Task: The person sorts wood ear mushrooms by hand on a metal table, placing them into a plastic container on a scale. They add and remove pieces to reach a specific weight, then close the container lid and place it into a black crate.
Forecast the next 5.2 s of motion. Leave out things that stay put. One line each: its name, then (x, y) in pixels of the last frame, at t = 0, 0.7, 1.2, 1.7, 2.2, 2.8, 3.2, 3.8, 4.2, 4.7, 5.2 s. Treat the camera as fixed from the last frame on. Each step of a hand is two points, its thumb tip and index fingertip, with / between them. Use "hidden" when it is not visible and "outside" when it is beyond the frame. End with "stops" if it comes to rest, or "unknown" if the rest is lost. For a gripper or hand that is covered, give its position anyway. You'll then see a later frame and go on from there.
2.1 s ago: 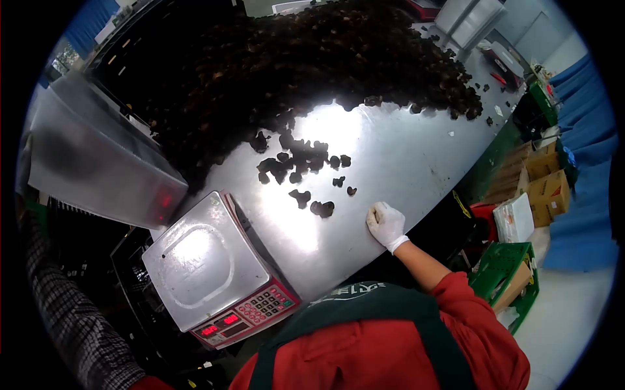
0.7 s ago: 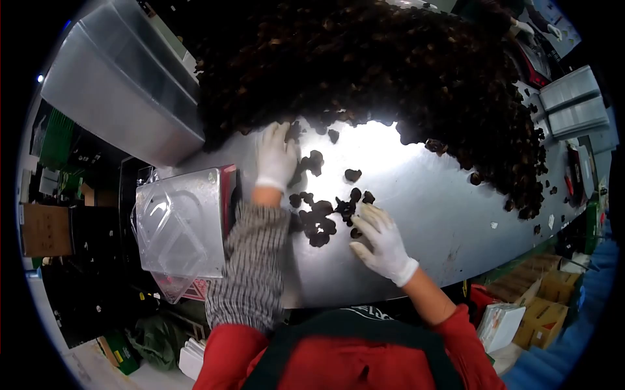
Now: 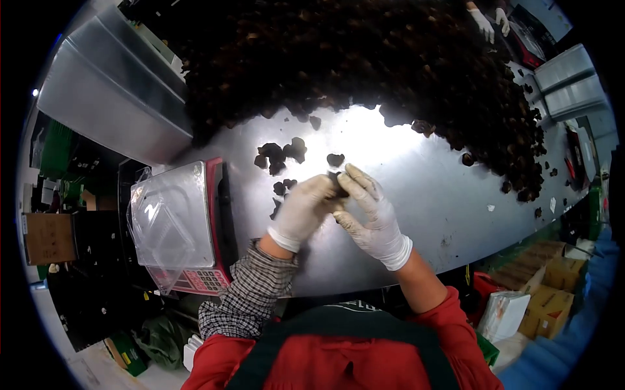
handful of wood ear mushrooms: (300, 194) (315, 200) (301, 205) (318, 211) stops
left hand: (327, 176)/(344, 182) (319, 202)/(311, 172) (305, 212)/(294, 180) (280, 207)/(261, 187) (279, 204)/(263, 189) (278, 204)/(264, 191) stops
right hand: (346, 207)/(348, 179) (447, 252)/(456, 235) (306, 221)/(305, 193) (385, 111)/(393, 91) (436, 109)/(447, 94) (390, 116)/(400, 101) (442, 126)/(449, 111) (429, 164)/(443, 143) (406, 129)/(415, 107) (360, 181)/(360, 174) (344, 194)/(348, 188)

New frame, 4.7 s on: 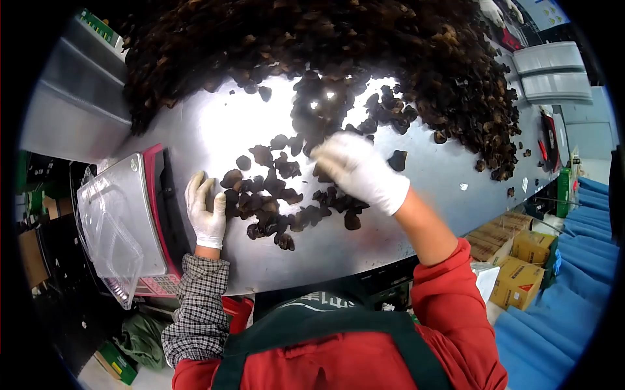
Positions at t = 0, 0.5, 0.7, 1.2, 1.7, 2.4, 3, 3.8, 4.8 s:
handful of wood ear mushrooms: (273, 200) (273, 200) (273, 200) (273, 200) (273, 200) (273, 200) (310, 201) (307, 188) (291, 203)
left hand: (225, 192)/(211, 180) (227, 193)/(213, 182) (228, 192)/(213, 182) (229, 192)/(215, 181) (227, 192)/(214, 182) (344, 132)/(335, 91) (310, 171)/(304, 130) (271, 145)/(267, 126) (260, 198)/(264, 188)
right hand: (319, 163)/(318, 155) (301, 177)/(305, 169) (297, 174)/(302, 169) (445, 265)/(447, 261) (306, 178)/(305, 173) (405, 203)/(417, 185) (352, 138)/(357, 119) (358, 110)/(351, 103) (332, 184)/(313, 166)

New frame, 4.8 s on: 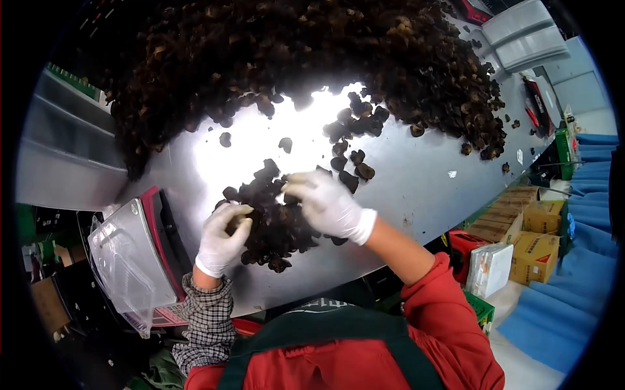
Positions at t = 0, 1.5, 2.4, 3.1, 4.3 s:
left hand: (246, 222)/(248, 213) (257, 260)/(215, 229) (260, 263)/(209, 228) (261, 266)/(213, 232) (259, 267)/(215, 233)
right hand: (311, 199)/(288, 186) (339, 181)/(340, 178) (365, 220)/(379, 176) (339, 236)/(335, 228) (361, 233)/(357, 228)

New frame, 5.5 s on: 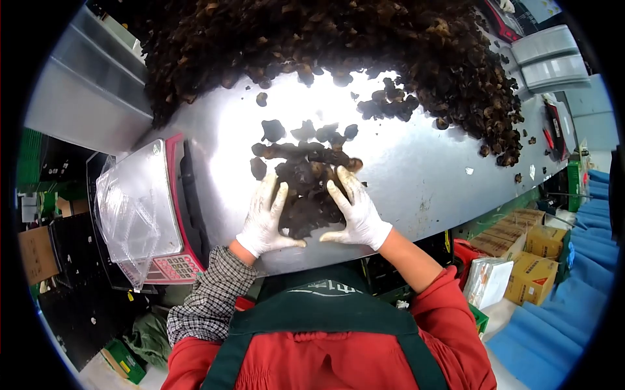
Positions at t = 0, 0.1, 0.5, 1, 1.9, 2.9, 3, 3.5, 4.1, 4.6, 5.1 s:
clear plastic clamshell container: (128, 222) (128, 222) (128, 222) (128, 222) (128, 222) (125, 228) (124, 228) (136, 215) (144, 222) (158, 212) (96, 255)
handful of wood ear mushrooms: (309, 193) (308, 184) (308, 172) (141, 190) (120, 253) (120, 250) (121, 248) (121, 246) (118, 243) (133, 233) (86, 274)
left hand: (301, 244)/(288, 181) (302, 231)/(283, 167) (305, 191)/(301, 153) (144, 212)/(138, 167) (109, 262)/(89, 240) (124, 287)/(109, 280) (116, 288)/(103, 282) (118, 277)/(119, 269) (111, 284)/(130, 264) (135, 278)/(132, 274) (94, 287)/(91, 274)
right hand: (322, 237)/(327, 182) (321, 220)/(334, 162) (314, 194)/(308, 151) (154, 217)/(131, 170) (164, 195)/(162, 168) (292, 189)/(286, 181) (291, 183)/(288, 174) (98, 204)/(100, 196) (110, 228)/(103, 187) (155, 237)/(154, 224) (104, 304)/(98, 288)

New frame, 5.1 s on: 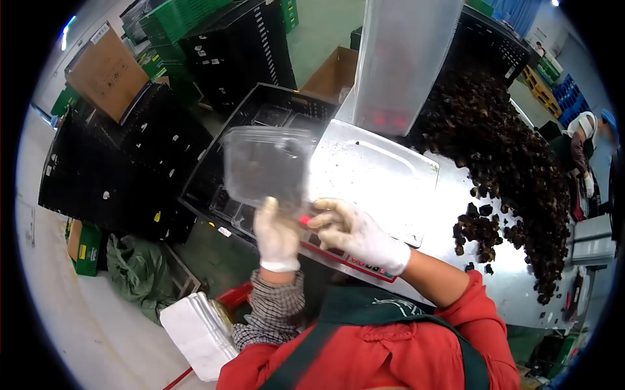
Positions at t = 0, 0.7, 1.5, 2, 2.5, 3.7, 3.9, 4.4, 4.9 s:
clear plastic clamshell container: (268, 168) (243, 169) hidden hidden hidden hidden hidden hidden hidden
handful of wood ear mushrooms: (478, 231) (478, 231) (478, 231) (478, 231) (478, 231) (472, 236) (460, 243) (456, 247) (463, 243)
left hand: (275, 197)/(272, 180) (244, 172)/(247, 171) outside outside (355, 212)/(352, 207) (459, 263)/(471, 223) (457, 270)/(467, 226) stops
right hand: (321, 233)/(314, 208) (519, 298)/(516, 298) (475, 299)/(473, 302) (476, 299)/(475, 301) (494, 273)/(495, 271) (503, 244)/(508, 228) (477, 249)/(479, 232) (495, 214)/(496, 199) (480, 213)/(480, 203)

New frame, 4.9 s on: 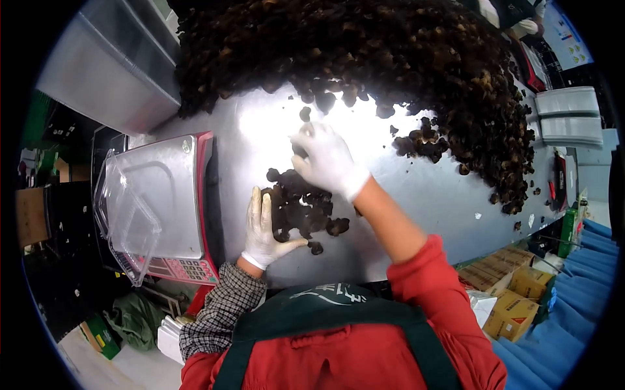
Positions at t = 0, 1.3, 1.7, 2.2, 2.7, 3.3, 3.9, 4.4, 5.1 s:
handful of wood ear mushrooms: (299, 205) (322, 234) (319, 237) (325, 231) (122, 220) (132, 231) stops
dark wood ear mushroom piece: hidden hidden hidden hidden hidden (252, 243) (307, 232) (330, 244) (245, 291)
brown wood ear mushroom piece: (368, 210) (368, 210) (368, 210) (368, 210) (368, 210) (368, 210) (371, 216) (336, 263) (314, 280)
left hand: (302, 243)/(267, 193) (309, 273)/(311, 214) (306, 273)/(312, 216) (315, 243)/(323, 219) (125, 243)/(111, 213) (140, 239)/(108, 213) (304, 237)/(312, 209) (327, 246)/(332, 237) (244, 286)/(240, 281)
right hand: (301, 156)/(294, 141) (343, 255)/(331, 206) (336, 265)/(317, 214) (337, 238)/(323, 215) (127, 242)/(109, 216) (134, 240)/(112, 215) (372, 230)/(381, 210) (339, 275)/(337, 258) (318, 289)/(313, 281)

